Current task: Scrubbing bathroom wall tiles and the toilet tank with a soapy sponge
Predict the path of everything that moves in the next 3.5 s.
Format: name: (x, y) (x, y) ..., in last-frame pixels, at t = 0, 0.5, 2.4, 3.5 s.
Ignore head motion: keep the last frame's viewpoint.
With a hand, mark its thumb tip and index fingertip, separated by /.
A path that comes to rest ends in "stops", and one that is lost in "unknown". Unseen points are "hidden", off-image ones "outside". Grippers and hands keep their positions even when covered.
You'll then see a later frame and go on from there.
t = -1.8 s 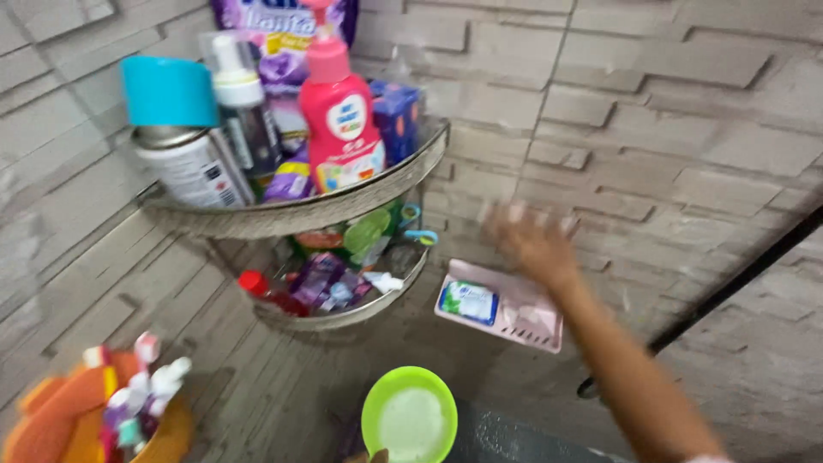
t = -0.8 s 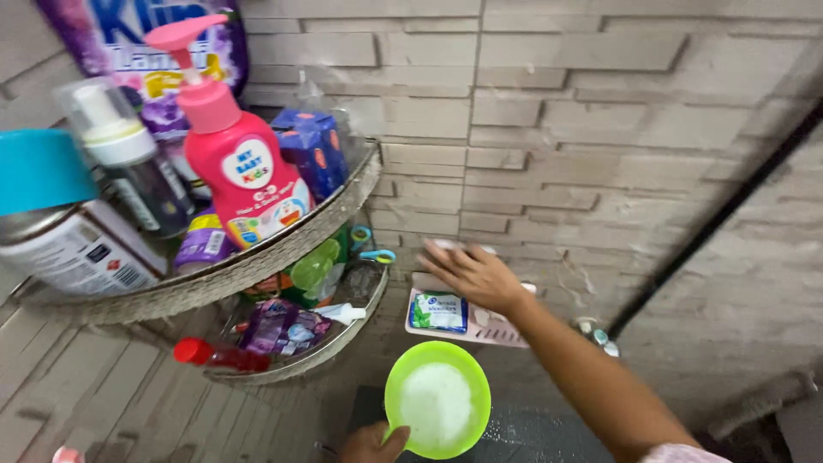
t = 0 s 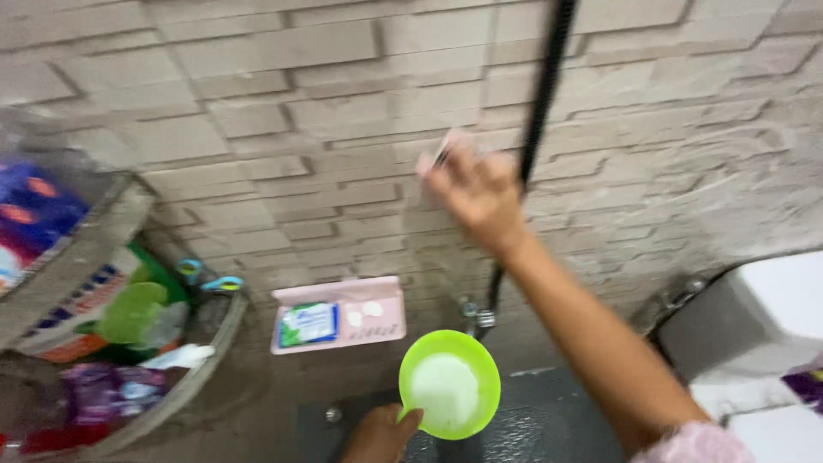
green plastic water dipper: (449, 385) (604, 346) outside outside
soapy sponge: (445, 154) (585, 353) (655, 189) (681, 181)
left hand: (420, 412)/(407, 435) (580, 372)/(559, 388) (564, 183)/(557, 143) (484, 313)/(455, 308)
right hand: (443, 186)/(425, 165) (583, 364)/(588, 352) (671, 197)/(657, 189) (640, 200)/(651, 197)

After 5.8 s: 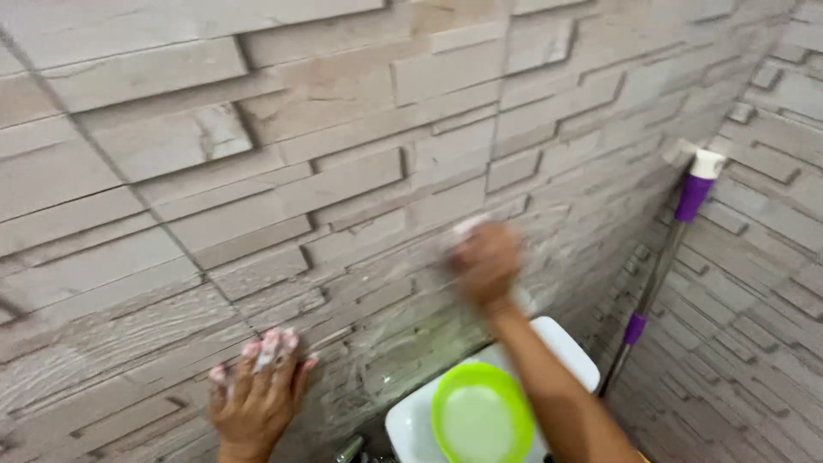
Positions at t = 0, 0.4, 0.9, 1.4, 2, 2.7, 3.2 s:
soapy sponge: (465, 234) (350, 315) (289, 299) (309, 326) (519, 234) (372, 257) (258, 327)
left hand: (313, 360)/(291, 334) (316, 347)/(303, 323) (229, 381)/(186, 354) (199, 392)/(138, 373) (214, 390)/(163, 372) outside outside
right hand: (477, 235)/(490, 227) (363, 317)/(369, 322) (290, 301)/(304, 309) (310, 317)/(313, 318) (508, 245)/(514, 236) (364, 271)/(380, 249) (248, 338)/(263, 324)

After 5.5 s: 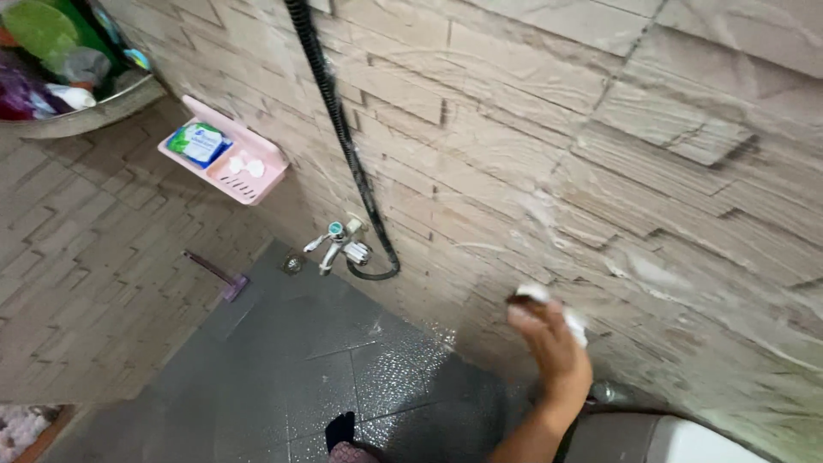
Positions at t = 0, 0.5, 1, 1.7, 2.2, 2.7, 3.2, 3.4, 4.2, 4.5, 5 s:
soapy sponge: hidden hidden (452, 291) (366, 251) (351, 251) (327, 269) (350, 242) (337, 242) (299, 210) (367, 153) (375, 205)
left hand: (535, 306)/(520, 297) (523, 301)/(500, 304) (428, 263)/(448, 273) (363, 225)/(368, 231) (347, 221)/(363, 227) (352, 230)/(368, 228) (314, 212)/(351, 214) (310, 218)/(346, 217) (269, 199)/(300, 199) (268, 109)/(307, 113) (314, 147)/(324, 131)

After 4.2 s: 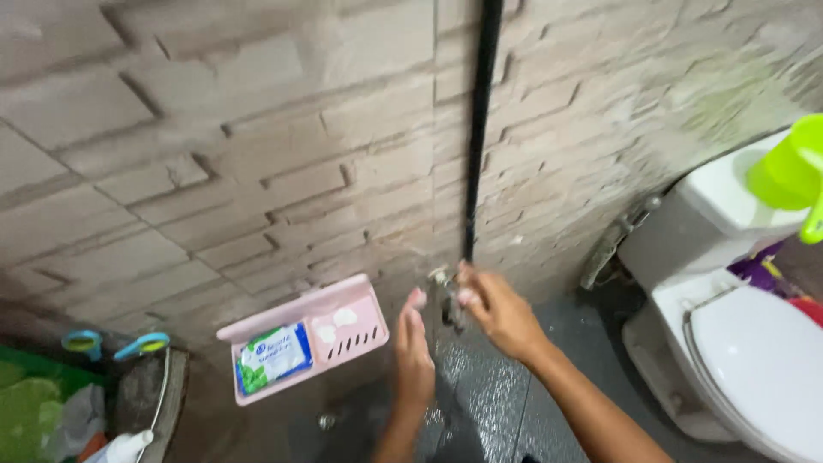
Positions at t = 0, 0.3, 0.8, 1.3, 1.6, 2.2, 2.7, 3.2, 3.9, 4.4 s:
soapy sponge: (460, 293) (481, 193) (479, 240) (460, 239) (458, 264) (463, 298) (467, 284) (457, 310) (451, 271) (508, 194)
black shower hose: (478, 135) (478, 135) (478, 135) (429, 151) (420, 159) (385, 179) (388, 186) (385, 183) (415, 142) (399, 133)
left hand: (411, 317)/(420, 295) (422, 215)/(437, 195) (481, 214)/(457, 199) (455, 221)/(466, 236) (455, 246)/(468, 244) (441, 271)/(446, 277) (443, 275)/(448, 283) (441, 269)/(442, 273) (449, 227)/(453, 213) (425, 231)/(414, 222)
right hand: (463, 291)/(459, 270) (454, 216)/(476, 192) (463, 266)/(475, 237) (463, 248)/(469, 221) (465, 266)/(469, 243) (462, 298)/(467, 275) (462, 305)/(467, 278) (458, 290)/(460, 268) (461, 256)/(458, 234) (490, 201)/(500, 198)

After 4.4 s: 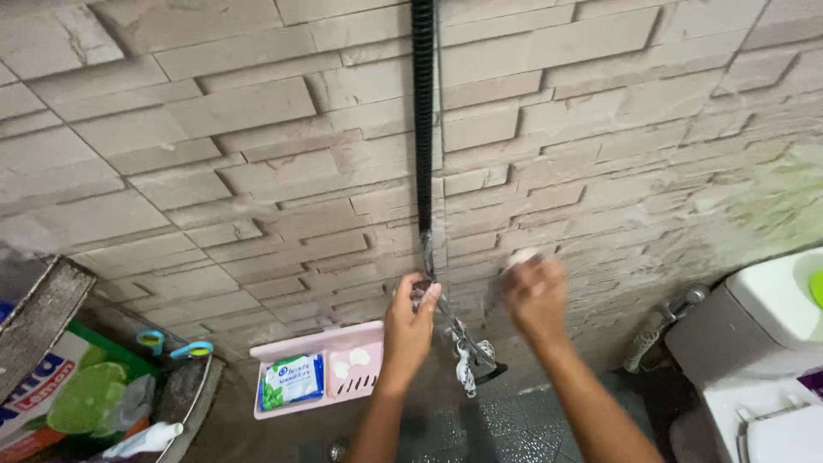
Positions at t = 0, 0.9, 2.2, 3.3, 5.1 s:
soapy sponge: (523, 261) (492, 350) (484, 376) (452, 392) (454, 372)
black shower hose: (424, 199) (495, 279) stops
left hand: (439, 289)/(431, 279) (480, 342)/(469, 324) (453, 371)/(452, 350) (412, 387)/(452, 371) outside/(418, 435)
right hand: (505, 266)/(515, 264) (499, 350)/(508, 340) (487, 374)/(491, 369) (438, 390)/(444, 372) (453, 403)/(454, 386)

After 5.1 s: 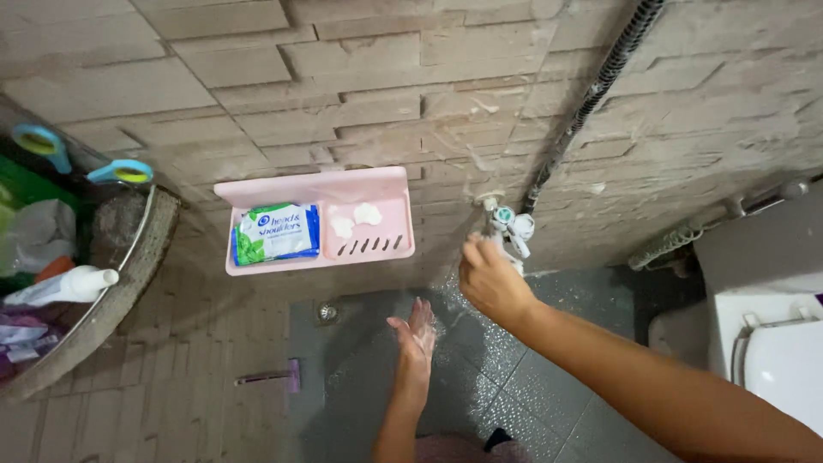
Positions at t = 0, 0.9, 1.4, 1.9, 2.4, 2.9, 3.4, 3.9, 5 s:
soapy sponge: (476, 247) (479, 259) (465, 219) (482, 267) (574, 250) (484, 283) (517, 248) (541, 236) (757, 239)
left hand: (392, 328)/(420, 305) (472, 284)/(445, 245) (448, 303)/(424, 271) (450, 300)/(433, 269) (524, 247)/(487, 222) (493, 248)/(472, 224) (490, 231)/(484, 235) (542, 282)/(529, 242) (787, 224)/(758, 213)
right hand: (469, 278)/(472, 262) (475, 275)/(469, 258) (462, 255)/(465, 250) (485, 277)/(474, 260) (559, 261)/(559, 244) (501, 267)/(488, 261) (513, 253)/(514, 226) (538, 233)/(549, 204) (776, 240)/(792, 232)

